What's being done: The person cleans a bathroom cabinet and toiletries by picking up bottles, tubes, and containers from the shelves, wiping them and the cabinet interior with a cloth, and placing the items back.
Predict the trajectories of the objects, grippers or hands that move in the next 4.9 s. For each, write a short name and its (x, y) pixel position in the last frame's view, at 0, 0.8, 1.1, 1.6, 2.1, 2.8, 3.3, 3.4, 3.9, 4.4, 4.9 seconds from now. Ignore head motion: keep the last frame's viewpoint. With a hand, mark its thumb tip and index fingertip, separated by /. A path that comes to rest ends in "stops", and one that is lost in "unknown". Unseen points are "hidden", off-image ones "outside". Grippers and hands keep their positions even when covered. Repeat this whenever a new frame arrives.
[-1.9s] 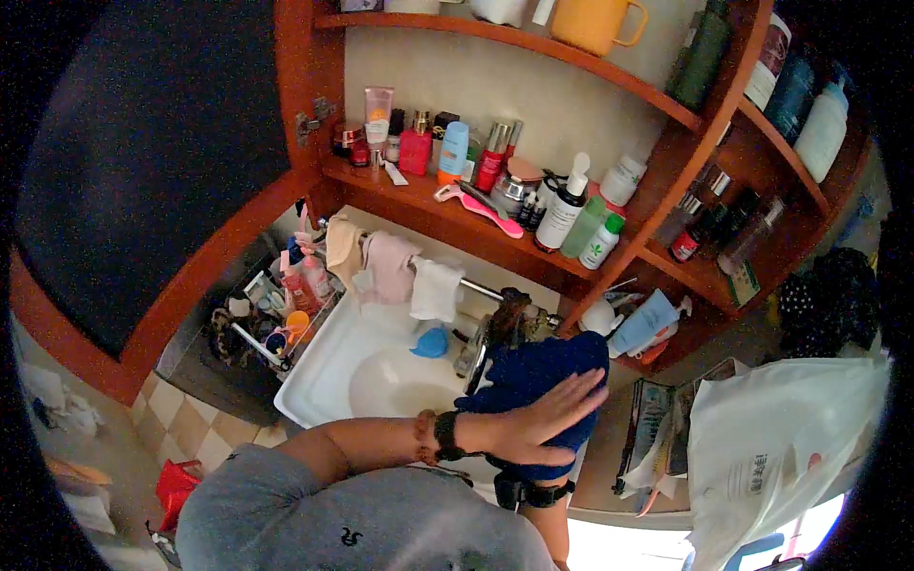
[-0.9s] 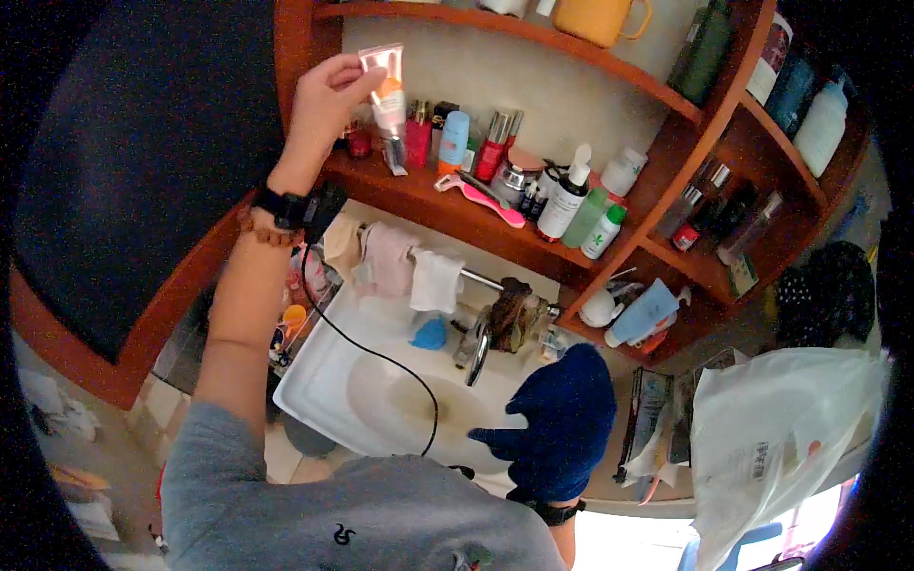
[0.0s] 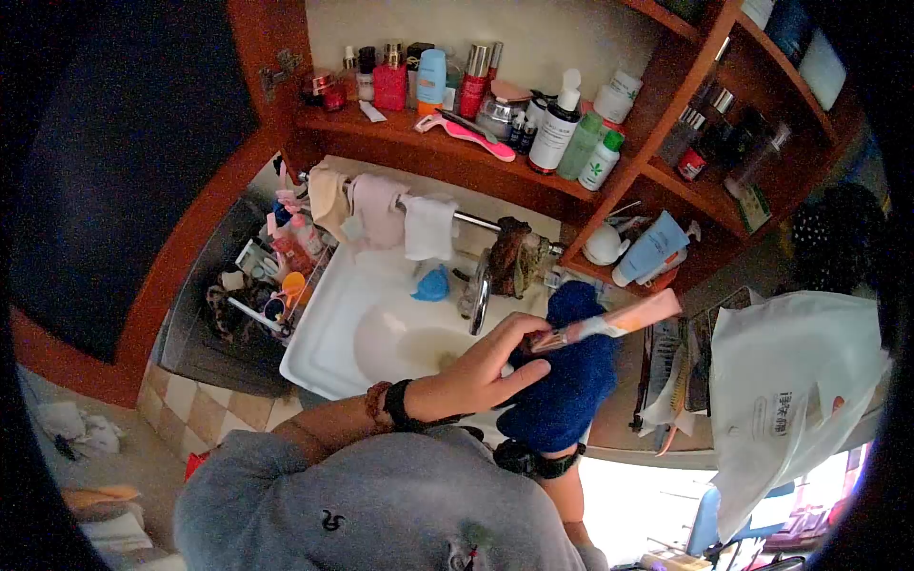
dark blue cloth: (566, 378) (571, 389) (631, 376) (574, 372) (556, 395) (572, 383) (593, 407) (598, 409) (595, 410) (597, 400) (590, 392)
pink and orange cosmetic tube: (611, 323) (587, 343) (554, 334) (556, 304) (535, 334) (632, 250) (784, 178) (779, 178) (773, 184) stops
left hand: (546, 370)/(547, 329) (552, 363)/(549, 347) (518, 353)/(514, 346) (558, 340)/(569, 306) (562, 357)/(584, 343) (639, 249)/(645, 222) (797, 158)/(805, 149) (793, 161)/(801, 158) (787, 156)/(798, 147) (790, 164)/(800, 149) (820, 218)/(827, 190)
right hand: (541, 347)/(549, 331) (546, 354)/(570, 345) (614, 359)/(627, 339) (549, 325)/(571, 311) (516, 371)/(524, 338) (553, 347)/(555, 338) (582, 375)/(589, 363) (587, 376)/(592, 366) (580, 382)/(585, 376) (586, 368)/(590, 358) (573, 367)/(577, 354)

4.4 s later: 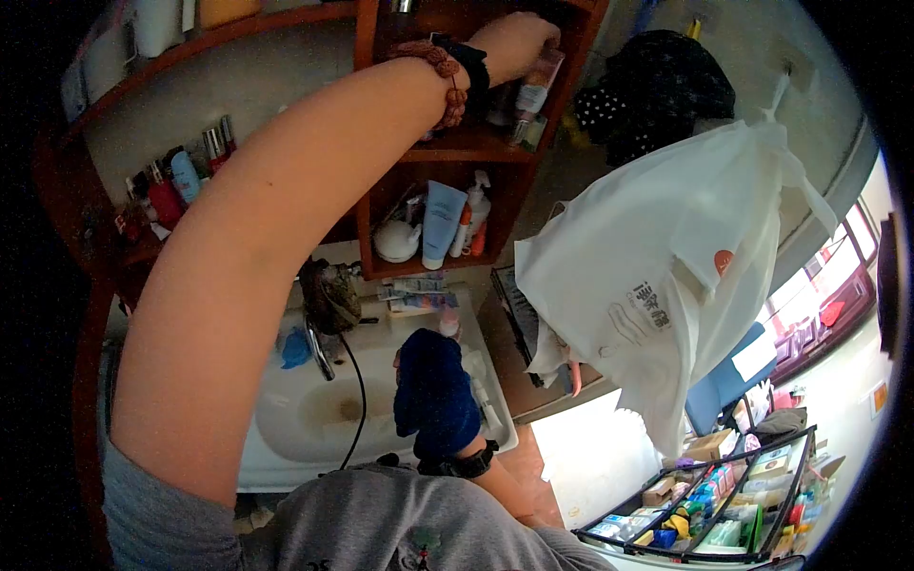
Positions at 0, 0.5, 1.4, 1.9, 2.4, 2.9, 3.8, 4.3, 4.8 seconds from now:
dark blue cloth: (436, 393) (429, 387) (440, 353) (416, 380) (433, 379) (443, 379) (475, 395) (468, 394) (468, 389)
dark bottle with white label and cap: (283, 178) (283, 178) (283, 178) (284, 180) (274, 179) (256, 170) (478, 93) (467, 98) (463, 96)
left hand: (545, 58)/(552, 37) (571, 84)/(572, 52) (317, 297)/(295, 237) (283, 154)/(278, 129) (276, 138)/(266, 128) (248, 124)/(244, 103) (492, 58)/(490, 37) (478, 65)/(480, 41) (471, 59)/(466, 39)
right hand: (407, 368)/(405, 359) (399, 372)/(396, 359) (471, 298)/(455, 295) (420, 329)/(424, 327) (438, 328)/(428, 322) (425, 343)/(430, 336) (451, 370)/(457, 345) (452, 359)/(457, 334) (447, 364)/(472, 313)

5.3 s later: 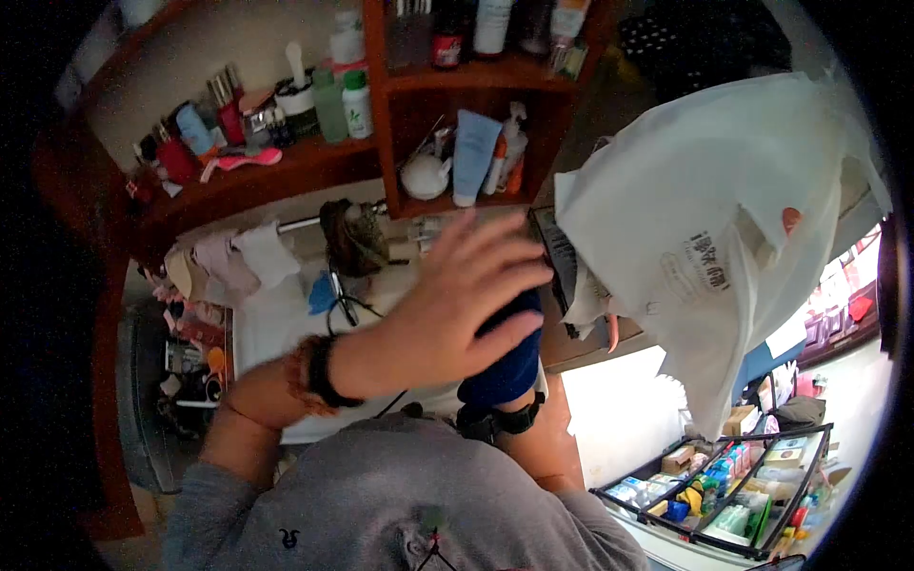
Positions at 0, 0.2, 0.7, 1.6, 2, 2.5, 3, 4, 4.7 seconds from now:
dark blue cloth: (508, 360) (486, 320) (492, 343) (440, 393) (412, 390) (403, 374) (403, 350) (405, 341) (382, 329)
white tube with silver band: hidden hidden hidden (509, 350) (513, 346) (520, 335) (412, 322) (370, 309) (393, 287)
left hand: (532, 325)/(539, 274) (505, 364)/(511, 308) (425, 384)/(438, 331) (413, 393)/(418, 381) (406, 393)/(407, 381) (393, 379)/(392, 363) (380, 320)/(412, 319) (379, 320)/(383, 293) (396, 333)/(382, 281)
right hand: (512, 295)/(502, 260) (511, 322)/(493, 270) (465, 322)/(477, 303) (470, 406)/(474, 397) (520, 368)/(530, 357) (526, 355)/(534, 352) (431, 374)/(417, 361) (440, 337)/(441, 323) (413, 283)/(416, 262)

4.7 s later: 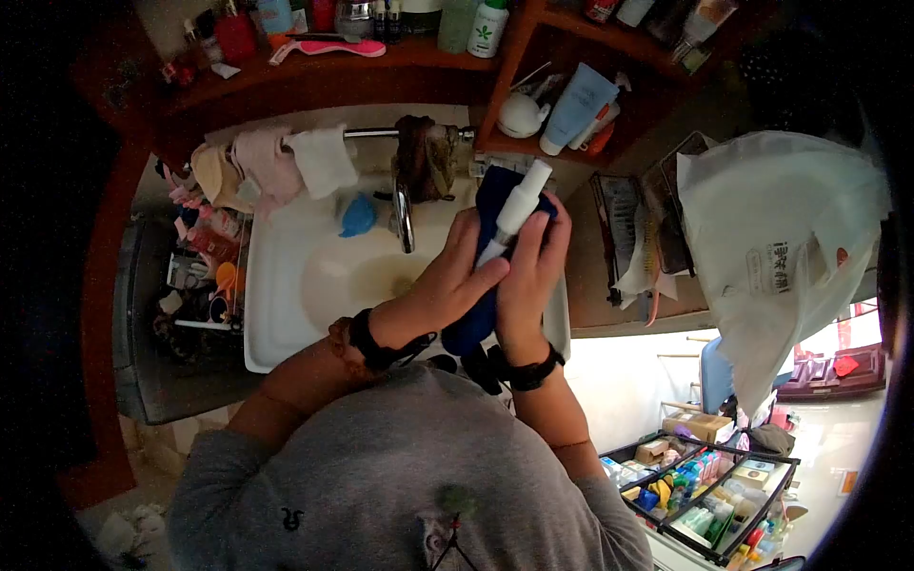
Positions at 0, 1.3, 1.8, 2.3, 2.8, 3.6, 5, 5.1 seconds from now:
dark blue cloth: (488, 257) (531, 238) (494, 252) (638, 311) (567, 286) (572, 311) (612, 270) (590, 261)
white tube with silver band: (514, 214) (466, 230) (502, 233) (532, 204) (688, 9) (653, 2) hidden hidden
left hand: (510, 263)/(494, 206) (460, 273)/(479, 240) (491, 268)/(488, 238) (533, 218)/(547, 181) outside outside (588, 301)/(604, 238) (570, 291)/(577, 234)
right hand: (541, 214)/(535, 195) (605, 193)/(571, 167) (550, 204)/(533, 193) (531, 239)/(558, 202) (562, 241)/(594, 217) (576, 264)/(593, 241) (662, 280)/(651, 249) (625, 278)/(621, 237)

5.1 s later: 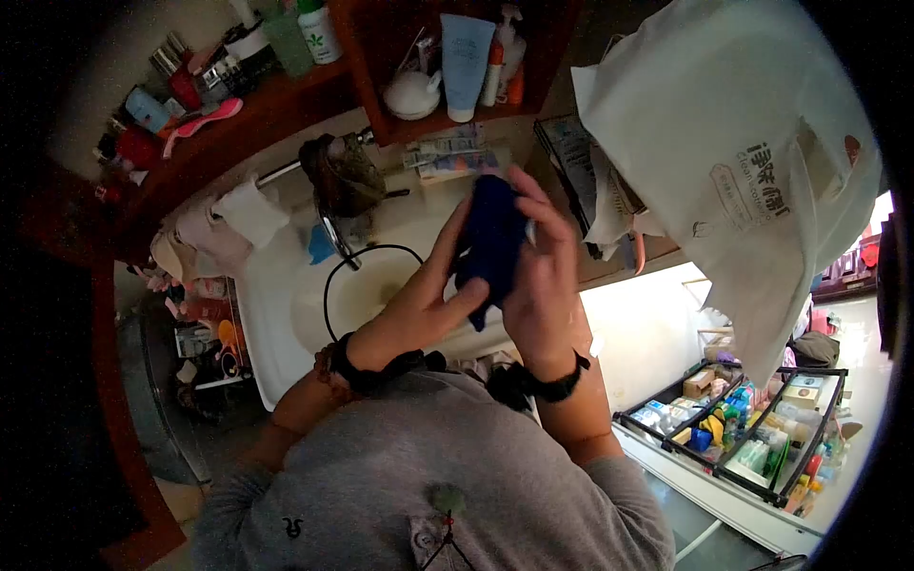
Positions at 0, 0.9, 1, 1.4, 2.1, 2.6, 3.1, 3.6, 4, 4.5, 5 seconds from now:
dark blue cloth: (490, 246) (481, 299) (477, 309) (430, 295) (400, 284) (388, 262) (358, 275) (335, 278) (335, 278) (342, 257) (354, 254)
small white tube with red marking: hidden (514, 249) (514, 249) (501, 242) (466, 227) (380, 234) (343, 298) (332, 324) (342, 307) (325, 270) (312, 238)
left hand: (485, 283)/(479, 213) (475, 304)/(493, 268) (469, 307)/(478, 279) (422, 286)/(420, 266) (381, 279)/(385, 258) (379, 242)/(394, 228) (372, 310)/(372, 270) (339, 322)/(354, 269) (341, 319)/(351, 268) (350, 257)/(351, 241) (348, 253)/(344, 225)
right hand: (528, 260)/(514, 207) (479, 288)/(461, 283) (470, 297)/(461, 304) (508, 255)/(514, 252) (473, 243)/(469, 245) (405, 272)/(412, 264) (384, 297)/(389, 287) (375, 337)/(376, 325) (378, 318)/(379, 304) (378, 281)/(385, 270) (365, 250)/(366, 239)

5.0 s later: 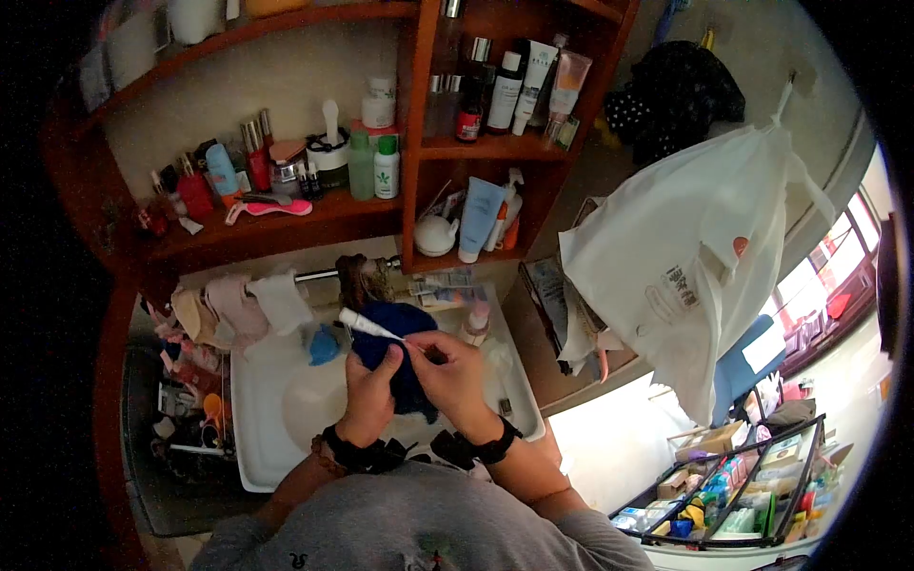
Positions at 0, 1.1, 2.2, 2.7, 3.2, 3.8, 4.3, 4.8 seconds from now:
dark blue cloth: (396, 350) (366, 338) (388, 348) (400, 360) (390, 360) stops
small white tube with red marking: (374, 330) (329, 291) (381, 310) (532, 147) (556, 108) (553, 105) (548, 107) (548, 115)
left hand: (394, 348)/(389, 328) (355, 314)/(356, 308) (397, 333)/(392, 322) (404, 343)/(390, 325) (393, 344)/(382, 326) stops
right hand: (409, 347)/(409, 339) (385, 361)/(395, 337) (413, 341)/(418, 329) (555, 119)/(562, 121) (555, 75)/(565, 75) (556, 76)/(565, 73) (548, 75)/(561, 70) (551, 72)/(557, 71)

